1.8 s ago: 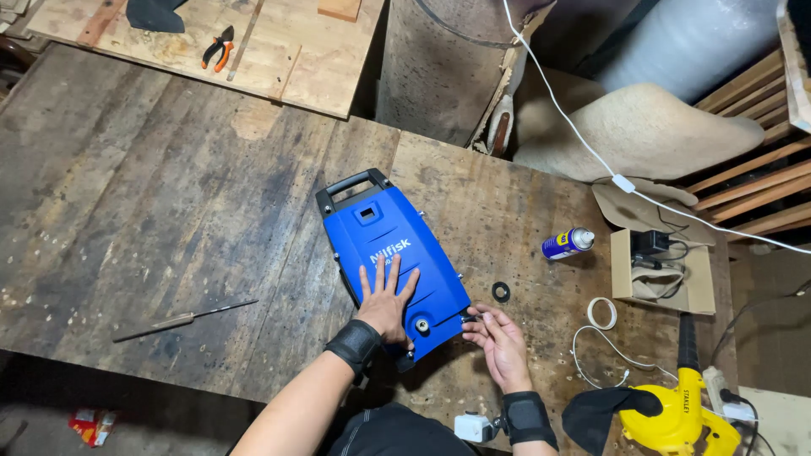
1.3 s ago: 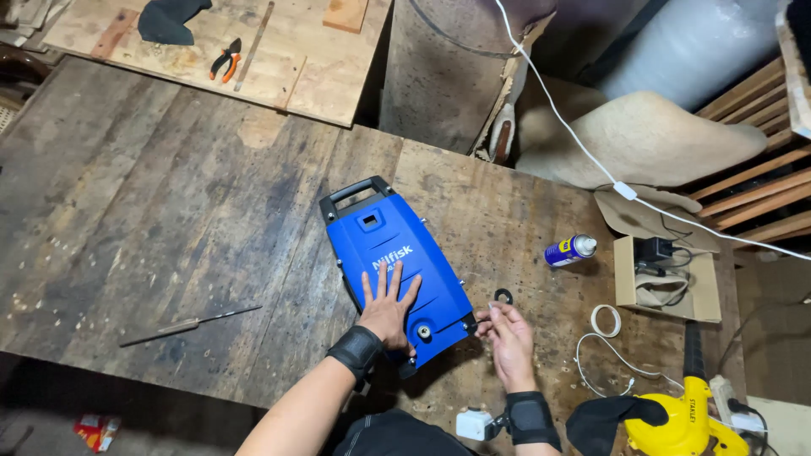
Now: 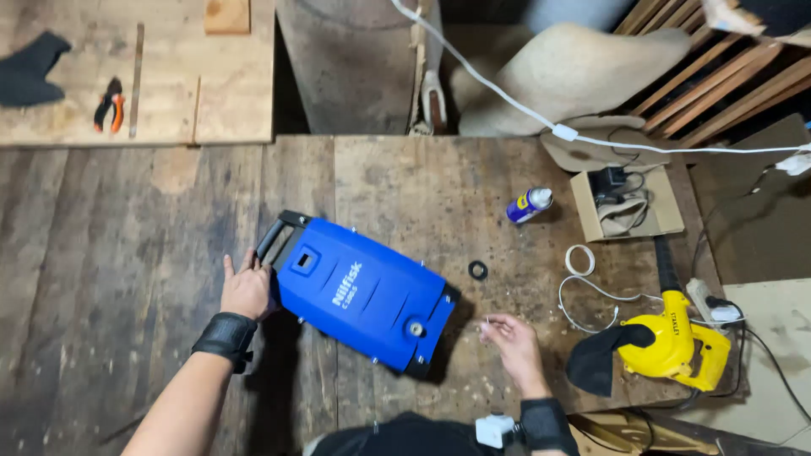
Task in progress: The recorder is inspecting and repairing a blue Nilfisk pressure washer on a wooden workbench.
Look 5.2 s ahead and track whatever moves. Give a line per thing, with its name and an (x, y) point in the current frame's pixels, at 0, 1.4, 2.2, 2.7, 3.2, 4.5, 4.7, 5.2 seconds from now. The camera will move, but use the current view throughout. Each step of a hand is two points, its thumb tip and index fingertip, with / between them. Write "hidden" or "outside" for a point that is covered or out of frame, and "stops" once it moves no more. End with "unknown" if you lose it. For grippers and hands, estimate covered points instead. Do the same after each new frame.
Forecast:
small metal hex key: (487, 324) (452, 301) (454, 293) (454, 293) (451, 295) (450, 298) stops
left hand: (267, 286)/(266, 269) (369, 324)/(364, 278) (370, 332)/(363, 277) (368, 321)/(364, 277) (367, 318)/(364, 276) (370, 336)/(363, 281) stops
right hand: (486, 328)/(484, 320) (452, 295)/(454, 290) (451, 289)/(453, 278) (459, 282)/(452, 280) (454, 301)/(448, 294) (447, 300)/(444, 294) (445, 286)/(450, 286) (454, 305)/(438, 293)

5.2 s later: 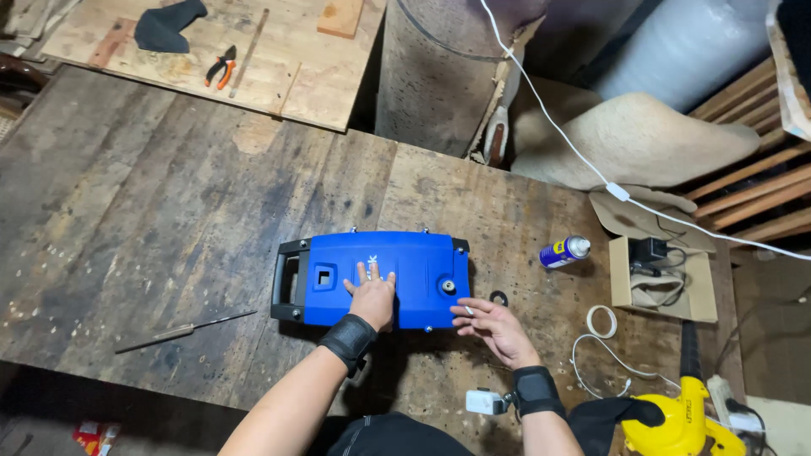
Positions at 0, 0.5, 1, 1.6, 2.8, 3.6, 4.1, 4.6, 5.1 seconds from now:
right hand: (474, 317)/(461, 303) (472, 315)/(471, 311) (478, 300)/(480, 296) (481, 307)/(487, 317) (484, 306)/(474, 305) (480, 306)/(488, 316) (480, 323)/(475, 307) (477, 304)/(485, 316) (480, 303)/(478, 301)

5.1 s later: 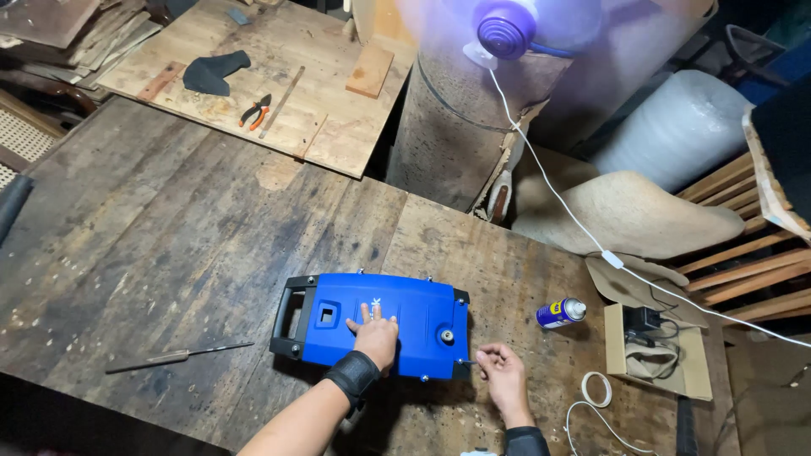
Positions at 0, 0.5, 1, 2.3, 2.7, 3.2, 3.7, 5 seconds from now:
small metal hex key: (473, 362) (470, 362) (467, 358) (476, 365) (471, 379) (440, 452) outside (440, 378)
left hand: (382, 366)/(390, 319) (382, 363)/(390, 319) (383, 353)/(389, 317) (387, 343)/(390, 317) (388, 343)/(391, 318) (387, 362)/(396, 318) (388, 368)/(398, 317) (378, 383)/(387, 329)
right hand: (477, 354)/(476, 352) (478, 362)/(480, 351) (472, 354)/(476, 361) (476, 351)/(477, 345) (472, 385)/(474, 389) (442, 450)/(450, 449) (451, 453)/(451, 451) (439, 378)/(442, 377)

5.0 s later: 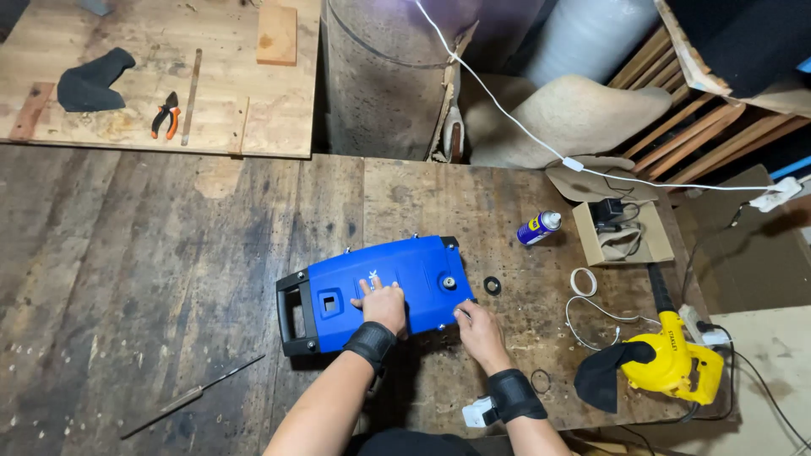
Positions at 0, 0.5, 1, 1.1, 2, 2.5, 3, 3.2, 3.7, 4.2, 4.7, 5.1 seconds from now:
small metal hex key: (457, 312) (444, 324) (446, 327) (445, 327) (449, 323) (446, 323) (443, 321) (440, 320) (441, 319) (434, 325) (451, 309) (450, 304)
left hand: (403, 335)/(394, 284) (399, 335)/(393, 282) (399, 330)/(393, 283) (400, 318)/(396, 286) (436, 334)/(438, 328) (436, 332)/(437, 326) (443, 331)/(443, 322) (442, 327)/(442, 319) (440, 333)/(441, 323) (439, 325)/(436, 298) (446, 319)/(444, 313) (447, 318)/(446, 308)
right hand: (457, 312)/(459, 310) (449, 323)/(447, 318) (448, 329)/(449, 324) (448, 328)/(449, 324) (460, 318)/(451, 311) (455, 323)/(451, 318) (449, 318)/(447, 316) (445, 323)/(442, 315) (443, 316)/(442, 309) (439, 320)/(447, 324) (460, 310)/(452, 298) (451, 296)/(460, 304)

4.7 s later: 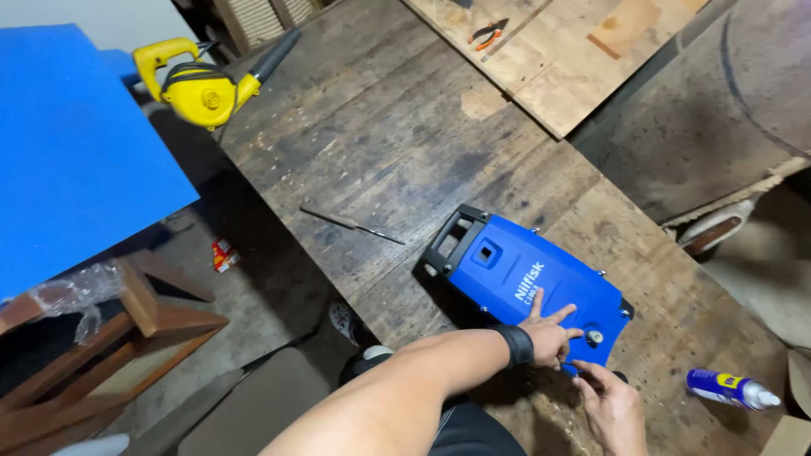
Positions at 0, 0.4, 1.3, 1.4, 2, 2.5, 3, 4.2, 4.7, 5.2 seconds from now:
right hand: (576, 379)/(579, 363) (575, 362)/(576, 376) (581, 378)/(584, 370) (581, 384)/(581, 366) (588, 402)/(577, 374) (571, 394)/(575, 375) (577, 376)/(587, 371) (571, 369)/(580, 392) (571, 383)/(581, 376) (581, 369)/(590, 365)

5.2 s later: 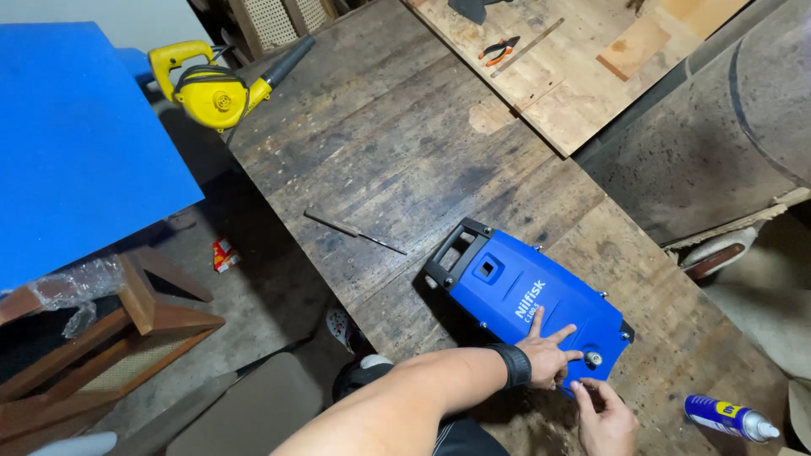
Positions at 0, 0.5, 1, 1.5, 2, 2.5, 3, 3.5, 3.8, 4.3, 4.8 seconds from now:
right hand: (575, 386)/(584, 381) (573, 386)/(580, 399) (570, 400)/(577, 389) (573, 385)/(579, 379) (571, 392)/(575, 401) (562, 407)/(568, 394) (567, 389)/(572, 398) (568, 399)/(576, 400) (566, 397)/(569, 417) (562, 407)/(570, 396) (570, 378)/(568, 394)

